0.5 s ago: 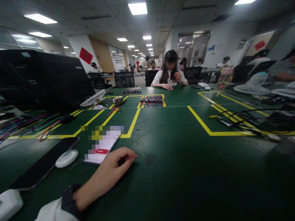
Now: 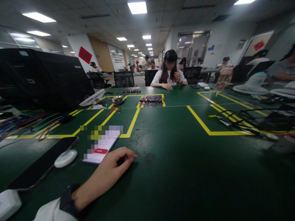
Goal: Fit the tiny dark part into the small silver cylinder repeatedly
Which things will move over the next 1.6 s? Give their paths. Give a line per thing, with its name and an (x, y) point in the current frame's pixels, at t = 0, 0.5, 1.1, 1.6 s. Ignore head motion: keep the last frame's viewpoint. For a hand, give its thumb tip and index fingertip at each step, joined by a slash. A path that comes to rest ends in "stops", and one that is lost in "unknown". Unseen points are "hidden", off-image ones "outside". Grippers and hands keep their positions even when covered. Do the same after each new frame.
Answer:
small silver cylinder: hidden (254, 139) (174, 153) (176, 152)
left hand: (133, 158)/(137, 157) (134, 159)/(138, 158) (140, 155)/(143, 145) (171, 140)/(174, 140)

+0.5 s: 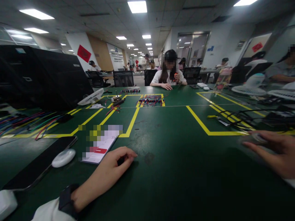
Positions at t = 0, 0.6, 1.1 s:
small silver cylinder: (253, 139) (174, 153) (176, 152)
left hand: (133, 158)/(137, 158) (140, 155)/(142, 145) (170, 139)/(173, 140)
right hand: (245, 145)/(251, 134) (173, 168)/(173, 138) (174, 164)/(173, 144)

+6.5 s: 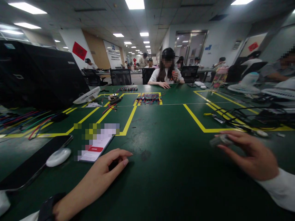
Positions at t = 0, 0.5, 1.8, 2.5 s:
left hand: (127, 160)/(132, 154) (132, 157)/(136, 150) (152, 139)/(155, 136) (157, 151)/(160, 148)

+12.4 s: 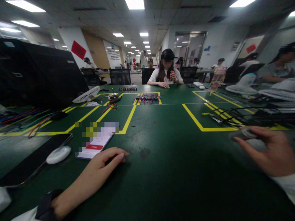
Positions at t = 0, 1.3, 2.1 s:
small silver cylinder: (242, 134) (176, 150) (261, 137)
left hand: (125, 155)/(128, 156) (165, 139)/(169, 138) (119, 149)/(123, 150)
right hand: (235, 141)/(244, 130) (175, 160)/(177, 144) (252, 139)/(265, 132)

